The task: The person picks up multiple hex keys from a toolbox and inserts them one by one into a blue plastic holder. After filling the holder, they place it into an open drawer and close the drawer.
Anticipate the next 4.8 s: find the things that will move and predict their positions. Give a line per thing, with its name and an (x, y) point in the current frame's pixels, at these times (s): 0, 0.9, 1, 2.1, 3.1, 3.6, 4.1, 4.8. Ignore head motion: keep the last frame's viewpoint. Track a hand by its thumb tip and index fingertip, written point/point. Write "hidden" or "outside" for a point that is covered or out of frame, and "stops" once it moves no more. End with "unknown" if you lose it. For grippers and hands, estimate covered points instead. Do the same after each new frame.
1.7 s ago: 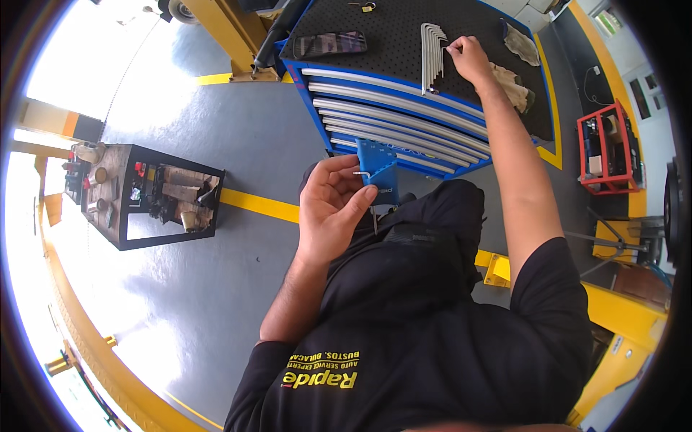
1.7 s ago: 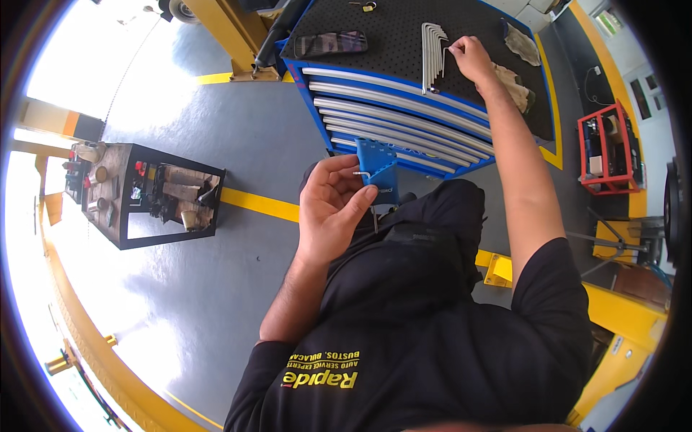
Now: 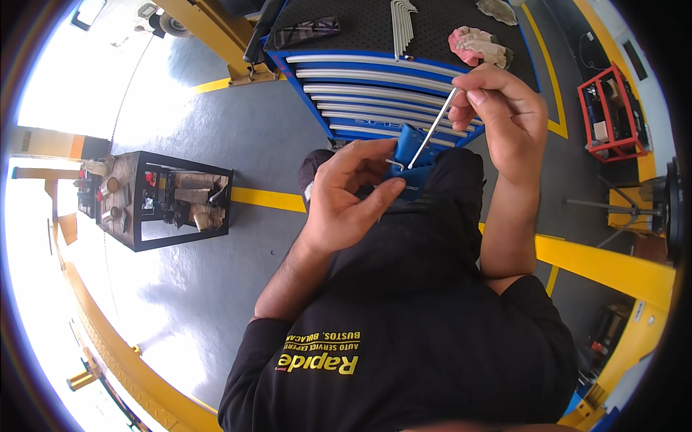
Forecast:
blue plastic hex key holder: (413, 162) (425, 180) (427, 181) (411, 152) (406, 144) stops
thin silver hex key: (432, 129) (426, 156) (428, 158) (410, 178) (409, 170) (412, 173) (412, 177) (402, 175)
left hand: (394, 185)/(393, 145) (407, 186)/(412, 153) (406, 187)/(413, 154) (408, 170)/(400, 137) (402, 171)/(385, 136) (406, 169)/(386, 144) (404, 171)/(388, 146) (378, 148)/(375, 142)
right hand: (474, 93)/(455, 85) (451, 147)/(438, 130) (452, 153)/(440, 134) (420, 153)/(400, 128) (413, 158)/(410, 118) (415, 155)/(411, 118) (415, 155)/(411, 117) (408, 162)/(410, 116)

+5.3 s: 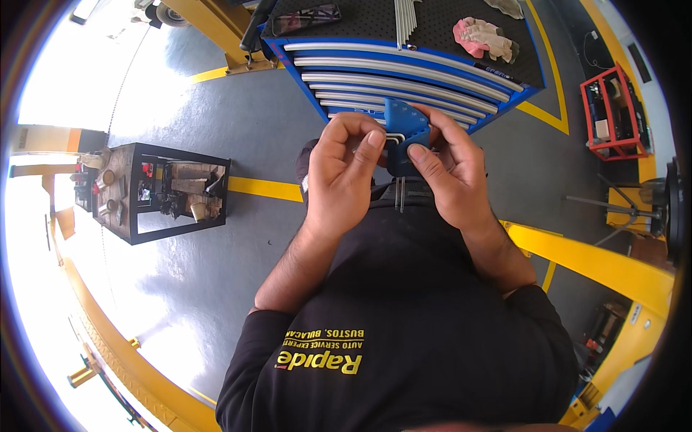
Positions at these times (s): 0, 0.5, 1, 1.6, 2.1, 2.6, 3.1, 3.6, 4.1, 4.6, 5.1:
blue plastic hex key holder: (407, 136) (419, 123) (425, 117) (427, 118) (387, 129) (359, 118) (335, 126) (349, 145) (394, 141) (436, 165) (432, 165)
thin silver hex key: (403, 170) (416, 158) (419, 152) (421, 152) (387, 153) (363, 139) (339, 145) (350, 166) (390, 165) (416, 189) (413, 195)
small silver hex key: hidden hidden hidden hidden (416, 8) (416, 8) (417, 19) (434, 30) (470, 112) (538, 154) (485, 139)
left hand: (372, 133)/(377, 130) (421, 218)/(394, 126) (414, 202)/(409, 134) (416, 204)/(410, 139) (366, 137)/(369, 121) (359, 129)/(338, 102) (335, 136)/(321, 116) (347, 156)/(332, 132) (389, 152)/(380, 123) (422, 175)/(424, 130) (417, 191)/(421, 143)
right hand: (409, 151)/(409, 106) (428, 130)/(425, 96) (430, 133)/(437, 83) (429, 134)/(436, 84) (393, 148)/(394, 100) (400, 56)/(396, 42) (422, 8)/(425, 6) (449, 17)/(447, 17) (472, 109)/(468, 97) (554, 101)/(549, 81) (499, 94)/(501, 71)

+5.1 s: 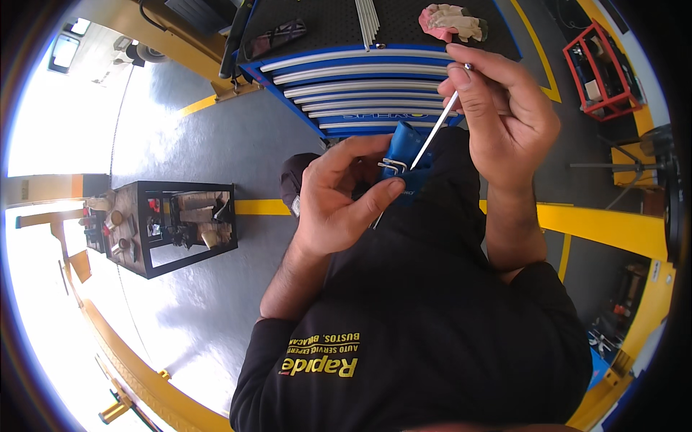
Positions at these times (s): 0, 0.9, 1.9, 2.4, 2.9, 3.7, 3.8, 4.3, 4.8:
blue plastic hex key holder: (408, 159) (387, 140) (381, 140) (383, 141) (379, 132) (344, 146) (339, 145) (329, 137) (322, 151)
small silver hex key: (439, 122) (384, 160) (376, 171) (375, 167) (374, 164) (344, 163) (340, 162) (335, 156) (324, 175)
left hand: (397, 186)/(392, 139) (382, 155)/(371, 121) (374, 155)/(362, 122) (375, 158)/(361, 122) (371, 150)/(357, 116) (337, 159)/(326, 132) (331, 159)/(320, 135) (323, 149)/(312, 127) (320, 163)/(298, 133)
right hand: (454, 73)/(450, 49) (409, 145)/(379, 103) (400, 164)/(381, 124) unknown

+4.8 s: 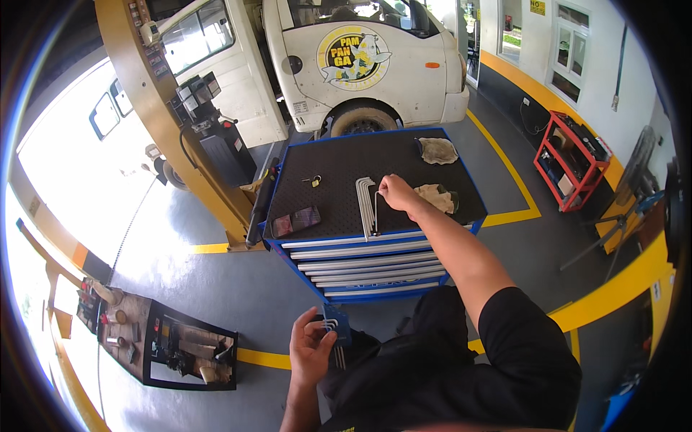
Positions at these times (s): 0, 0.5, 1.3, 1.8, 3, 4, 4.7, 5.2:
blue plastic hex key holder: (336, 325) (367, 323) (397, 314) (400, 313) (394, 307) (392, 319) (392, 318) (382, 317)
small silver hex key: (339, 342) (366, 339) hidden hidden hidden hidden hidden hidden
medium silver hex key: (376, 211) (413, 241) (424, 280) (419, 278) (399, 317) (391, 337) (390, 337) (384, 334)
left hand: (334, 333)/(318, 311) (363, 333)/(358, 312) (392, 327)/(385, 305) (395, 326)/(387, 305) (389, 321)/(380, 300) (386, 323)/(380, 305) (386, 320)/(380, 304) (378, 325)/(371, 309)
right hand: (380, 191)/(383, 191) (432, 224)/(429, 220) (464, 239)/(452, 232) (449, 240)/(441, 232) (412, 303)/(406, 301) (398, 307)/(389, 301) (400, 309)/(390, 302) (400, 268)/(395, 251)

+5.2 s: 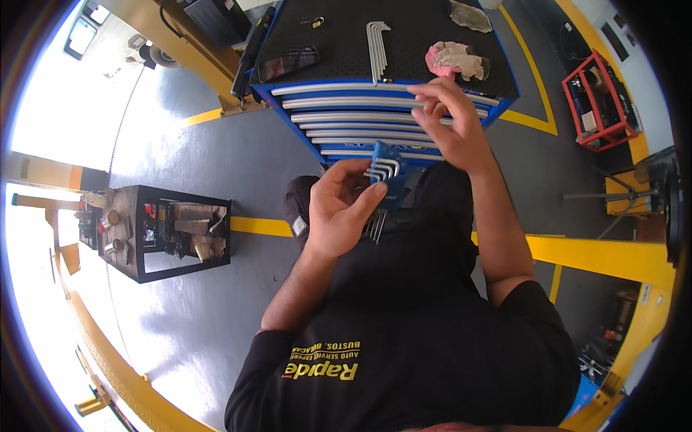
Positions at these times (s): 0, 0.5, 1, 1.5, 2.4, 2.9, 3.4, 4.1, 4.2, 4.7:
blue plastic hex key holder: (388, 175) (344, 184) (349, 178) (368, 176) (398, 190) (398, 198) (395, 181) (391, 176) (392, 175) (382, 165)
medium silver hex key: (388, 200) (352, 206) (354, 199) (373, 197) (392, 216) (394, 225) (396, 208) hidden hidden hidden
long silver hex key: (382, 50) (381, 55) (381, 53) (440, 84) (442, 134) (430, 147) (422, 156) (404, 197) (403, 199) (393, 190)
left hand: (381, 185)/(375, 162) (341, 193)/(335, 179) (345, 188)/(339, 174) (365, 186)/(358, 166) (386, 200)/(383, 168) (385, 200)/(387, 174) (387, 191)/(381, 165) (385, 185)/(376, 156) (383, 181)/(371, 153) (374, 174)/(363, 147)
right hand: (417, 116)/(413, 93) (382, 45)/(388, 43) (385, 44)/(384, 44) (438, 83)/(439, 74) (441, 156)/(447, 65) (426, 176)/(424, 84) (412, 194)/(419, 106) (410, 186)/(405, 135) (408, 183)/(402, 134) (393, 179)/(389, 129)

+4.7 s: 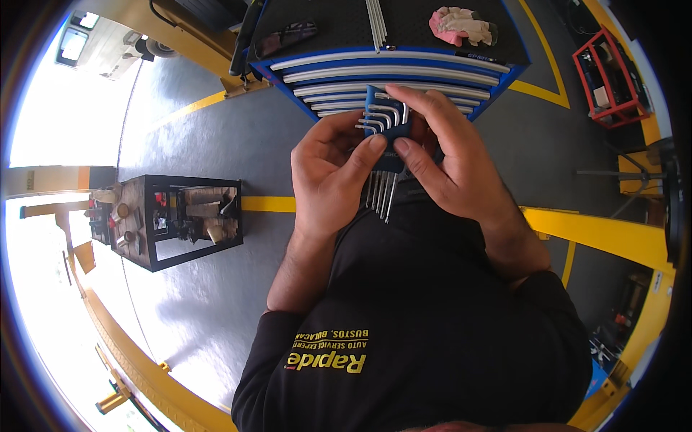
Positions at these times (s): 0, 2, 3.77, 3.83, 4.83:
blue plastic hex key holder: (386, 130) (375, 132) (337, 172) (335, 174) (390, 181)
long silver hex key: (399, 156) (385, 156) (350, 177) (348, 179) (402, 188)
thick silver hex key: (381, 22) (381, 22) (412, 28) (411, 28) (445, 108)
left hand: (378, 139)/(365, 112) (366, 140)/(354, 119) (338, 190)/(321, 165) (336, 193)/(319, 166) (381, 204)/(375, 165)
right hand: (399, 144)/(390, 88) (407, 103)/(407, 61) (404, 27)/(413, 32) (407, 28)/(411, 31) (424, 161)/(424, 119)

